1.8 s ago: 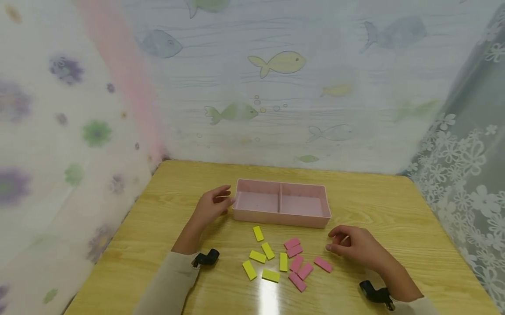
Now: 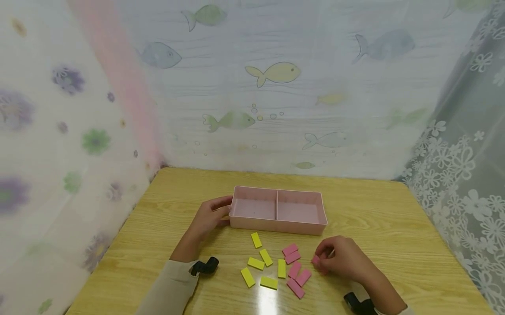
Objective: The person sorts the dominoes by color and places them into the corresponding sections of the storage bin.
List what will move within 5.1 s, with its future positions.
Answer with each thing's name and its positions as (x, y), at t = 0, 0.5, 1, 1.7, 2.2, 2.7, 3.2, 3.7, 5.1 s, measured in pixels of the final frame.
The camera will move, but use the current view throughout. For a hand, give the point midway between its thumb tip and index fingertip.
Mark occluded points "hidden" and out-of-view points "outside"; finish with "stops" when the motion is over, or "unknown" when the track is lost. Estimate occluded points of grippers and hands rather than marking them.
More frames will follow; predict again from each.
pink domino: (316, 262) (312, 241) (304, 225) (294, 207) (288, 194) (277, 189) (263, 190) (253, 199) (240, 206)
right hand: (311, 259) (305, 236) (301, 220) (291, 202) (287, 190) (274, 185) (262, 187) (252, 197) (241, 205)

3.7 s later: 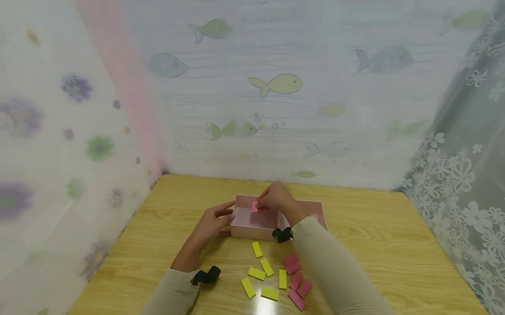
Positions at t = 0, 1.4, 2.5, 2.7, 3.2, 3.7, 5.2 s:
pink domino: (255, 207) (242, 214) stops
right hand: (254, 204) (242, 213) (241, 214) (240, 214) (242, 213) (249, 206) (291, 231)

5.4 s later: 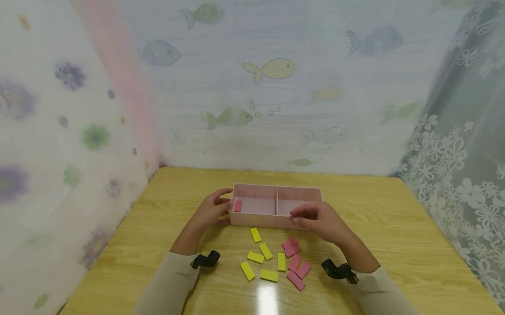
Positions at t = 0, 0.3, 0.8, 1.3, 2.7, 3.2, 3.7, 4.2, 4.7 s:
right hand: (289, 218) (289, 229) (287, 233) (288, 235) (288, 248) (288, 248) (288, 246) (289, 242) (288, 238)

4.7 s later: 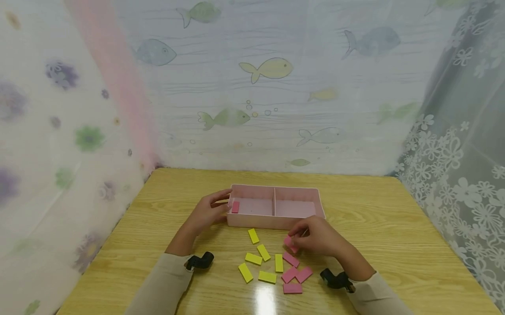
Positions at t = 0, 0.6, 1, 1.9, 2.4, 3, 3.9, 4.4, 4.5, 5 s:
pink domino: (290, 243) (286, 229) (282, 212) (269, 199) (262, 192) (261, 191) (254, 200) (251, 204) (251, 204) (250, 208)
right hand: (286, 239) (283, 225) (281, 210) (266, 197) (261, 190) (260, 190) (254, 200) (252, 203) (253, 202) (247, 197)

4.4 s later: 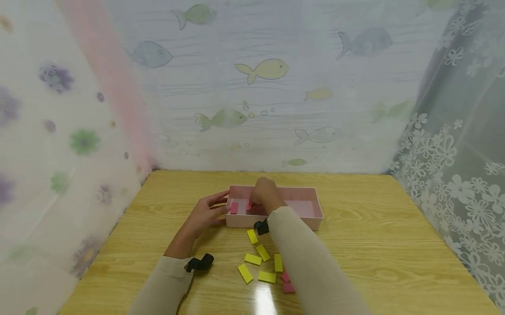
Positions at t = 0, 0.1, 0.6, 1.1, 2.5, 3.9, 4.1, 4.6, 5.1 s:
pink domino: (249, 205) (249, 205) (249, 209) (249, 209) (238, 208) stops
right hand: (250, 203) (251, 203) (245, 198) (239, 194) (233, 192) (255, 195) (261, 201) (271, 213) (275, 220)

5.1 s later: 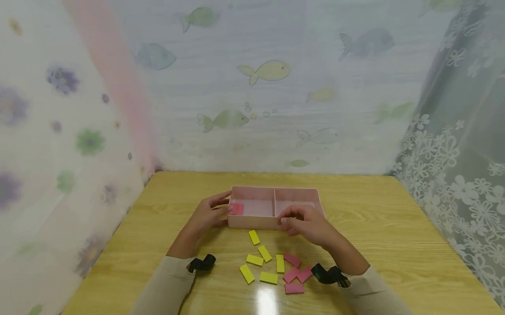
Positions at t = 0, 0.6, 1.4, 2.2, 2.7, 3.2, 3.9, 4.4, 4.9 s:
right hand: (277, 221) (288, 224) (292, 234) (290, 245) (288, 251) (288, 256) stops

